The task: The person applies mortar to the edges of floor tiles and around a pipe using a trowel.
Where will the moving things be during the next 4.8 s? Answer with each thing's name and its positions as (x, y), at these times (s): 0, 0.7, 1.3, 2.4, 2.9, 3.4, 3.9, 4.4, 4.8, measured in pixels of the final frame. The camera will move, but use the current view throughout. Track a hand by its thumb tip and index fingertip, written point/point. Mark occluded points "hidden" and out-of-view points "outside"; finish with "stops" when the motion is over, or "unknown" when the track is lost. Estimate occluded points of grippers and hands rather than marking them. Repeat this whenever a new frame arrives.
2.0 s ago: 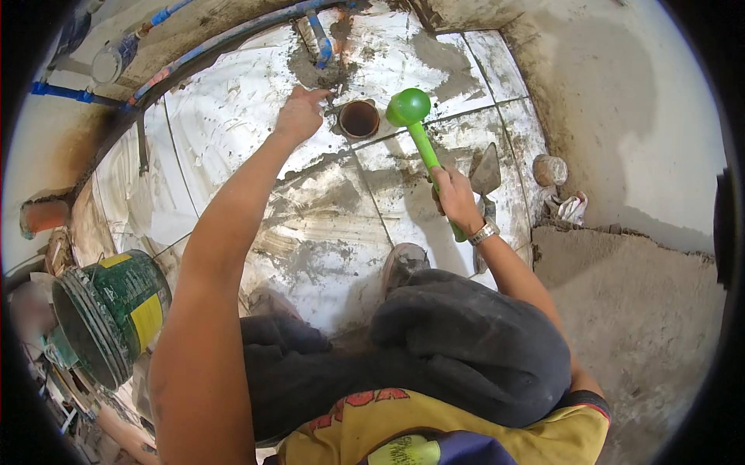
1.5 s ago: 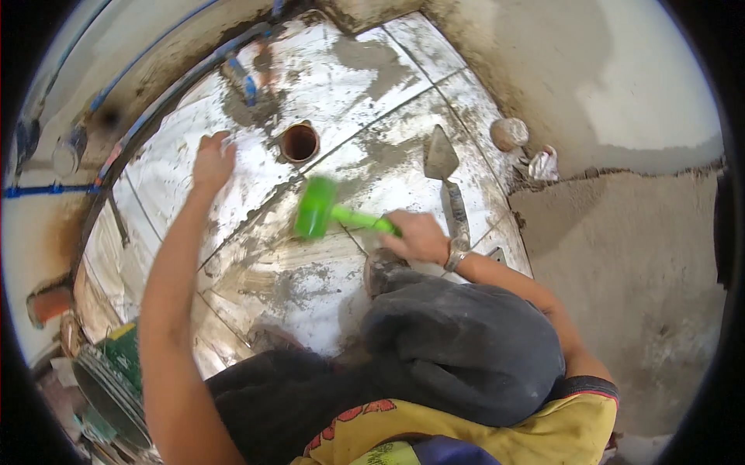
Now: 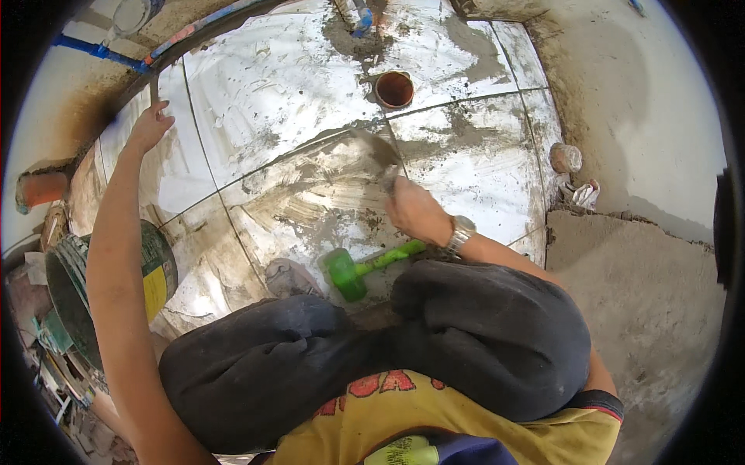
metal trowel: (383, 159) (409, 154) (389, 159) (321, 187) (312, 184) (395, 145) (382, 134) (408, 146) (451, 115)
left hand: (172, 120)/(166, 104) (162, 123)/(158, 111) (161, 124)/(157, 112) (158, 133)/(149, 145) (163, 133)/(154, 113) (148, 150)/(139, 133) (153, 129)/(146, 111) (150, 136)/(144, 119) (146, 143)/(139, 126)
right hand: (389, 204)/(398, 195) (415, 188)/(425, 191) (411, 177)/(396, 193) (353, 196)/(348, 217) (325, 203)/(339, 212) (404, 184)/(419, 177) (392, 150)/(400, 170) (421, 165)/(428, 177) (466, 134)/(476, 137)

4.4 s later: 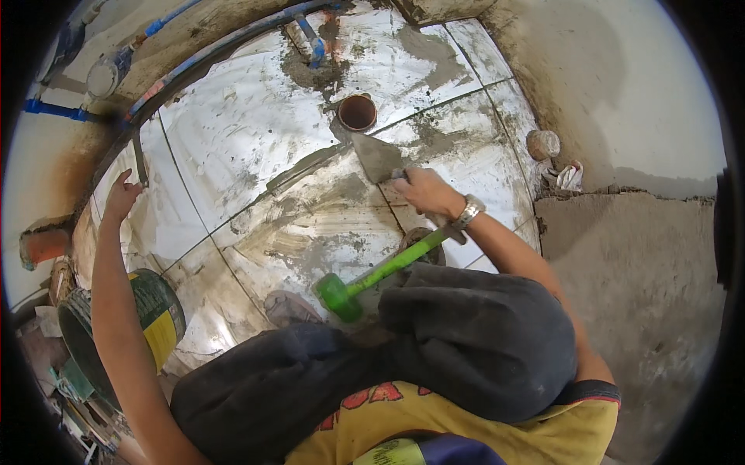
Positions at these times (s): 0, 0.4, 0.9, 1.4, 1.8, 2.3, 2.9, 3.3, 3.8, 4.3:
metal trowel: (382, 164) (421, 125) (406, 85) (402, 102) (419, 140) (417, 135) (419, 126) (422, 102) (318, 146) (313, 137)
right hand: (396, 181)/(407, 190) (436, 141)/(448, 142) (428, 100)/(434, 97) (423, 105)/(434, 104) (439, 149)/(449, 150) (432, 147)/(444, 149) (444, 132)/(451, 126) (449, 108)/(453, 97) (341, 164)/(344, 175) (318, 153)/(322, 165)

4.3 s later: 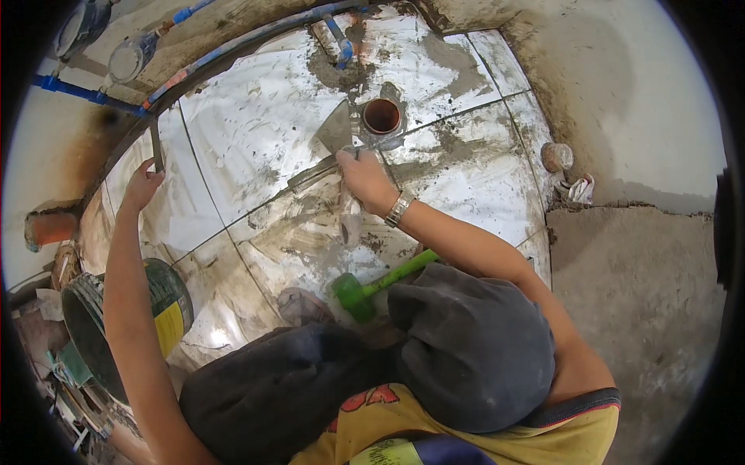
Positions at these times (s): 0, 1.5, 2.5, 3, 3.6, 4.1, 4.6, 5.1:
metal trowel: (338, 137) (358, 151) (338, 132) (345, 125) (354, 130) (339, 146) (368, 168) (369, 159)
left hand: (162, 173)/(153, 157) (165, 172)/(158, 156) (165, 172)/(158, 157) (163, 173)/(157, 155) (162, 171)/(154, 152) (164, 168)/(158, 150) (162, 164)/(156, 146) (170, 152)/(163, 134)
right hand: (342, 153)/(345, 165) (359, 171)/(369, 180) (347, 147)/(348, 162) (349, 140)/(350, 156) (358, 149)/(363, 163) (358, 157)/(365, 171) (386, 181)/(394, 188) (374, 186)/(381, 177)

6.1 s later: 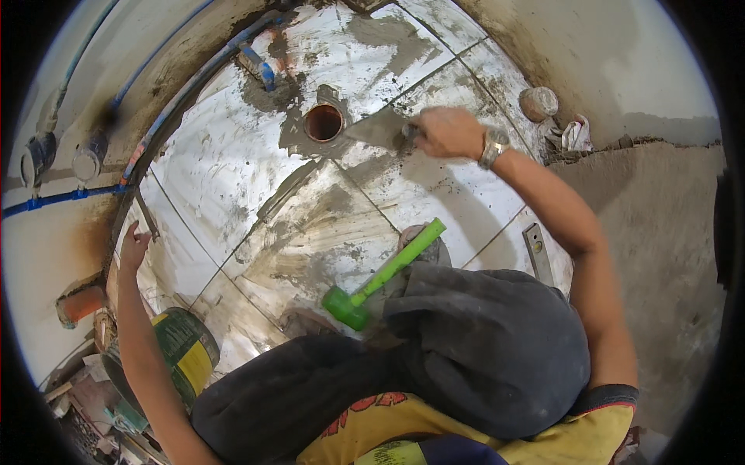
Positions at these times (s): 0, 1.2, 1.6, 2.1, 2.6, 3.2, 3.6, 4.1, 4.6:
green rubber mallet: (372, 285) (372, 285) (372, 285) (372, 285) (372, 285) (372, 285) (386, 277) (277, 244) (185, 221)
metal trowel: (390, 130) (385, 134) (391, 133) (340, 72) (320, 63) (327, 56) (318, 69) (330, 46) (370, 16)
left hand: (146, 234)/(136, 220) (151, 242)/(141, 228) (147, 240)/(138, 226) (162, 219)/(158, 229) (154, 245)/(153, 242) (307, 249)/(322, 217) (381, 296)/(379, 276) (282, 257)/(274, 234) (184, 232)/(176, 214)
right hand: (416, 138)/(422, 131) (410, 149)/(418, 145) (418, 148)/(424, 139) (380, 80)/(380, 67) (359, 54)/(350, 50) (370, 56)/(357, 49) (360, 58)/(350, 54) (381, 56)/(371, 43) (415, 0)/outside

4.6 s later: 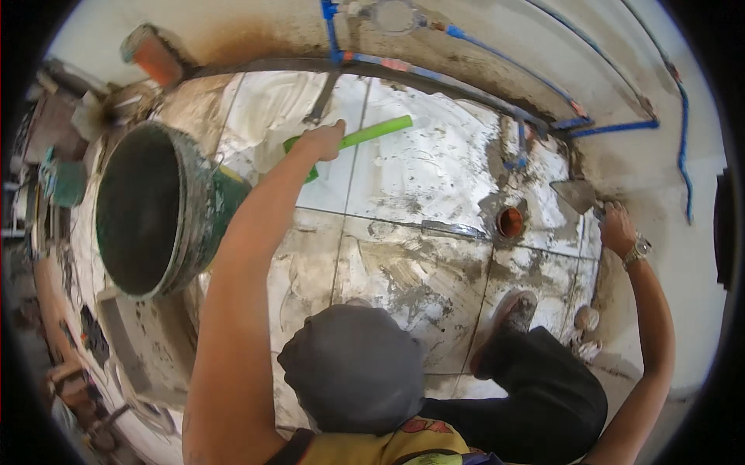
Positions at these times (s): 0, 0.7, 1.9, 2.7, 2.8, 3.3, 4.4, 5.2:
green rubber mallet: (339, 143) (324, 138) stops
metal trowel: (579, 196) (500, 184) (488, 162) (502, 185) (497, 196) (517, 195) (528, 183) (524, 190)
left hand: (327, 148)/(334, 126) (319, 382)/(330, 361) (513, 313)/(501, 269) (525, 326)/(513, 282) (521, 325)/(511, 281) (527, 326)/(514, 282) (525, 324)/(520, 281) (528, 328)/(516, 286)
right hand: (603, 218)/(605, 205) (528, 210)/(528, 191) (489, 179)/(481, 195) (518, 198)/(513, 213) (518, 203)/(515, 213) (535, 203)/(535, 208) (551, 200)/(544, 186) (553, 202)/(545, 191)

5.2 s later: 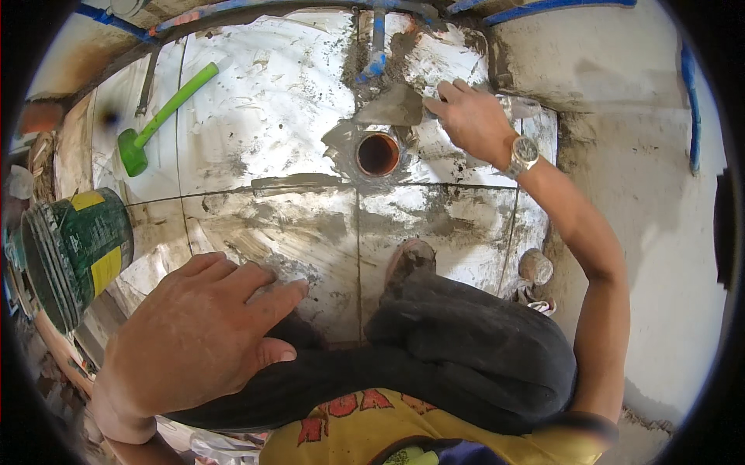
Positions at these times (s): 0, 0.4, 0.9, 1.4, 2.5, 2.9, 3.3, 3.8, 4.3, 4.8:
metal trowel: (402, 106) (407, 96) (399, 107) (410, 98) (416, 113) (418, 93) (418, 89) (438, 55) (429, 90) (441, 60)
left hand: (294, 366)/(291, 293) (294, 367)/(293, 292) (297, 368)/(295, 292) (298, 369)/(297, 292) (297, 363)/(293, 293) (299, 364)/(294, 293) (297, 363)/(294, 290) (288, 353)/(293, 283) (289, 348)/(293, 280) (292, 344)/(292, 275)
right hand: (454, 116)/(438, 102) (456, 117)/(439, 102) (452, 121)/(429, 101) (457, 121)/(440, 104) (455, 112)/(442, 99) (460, 106)/(446, 90) (468, 108)/(447, 92) (477, 84)/(465, 67) (474, 111)/(462, 95) (479, 89)/(466, 67)

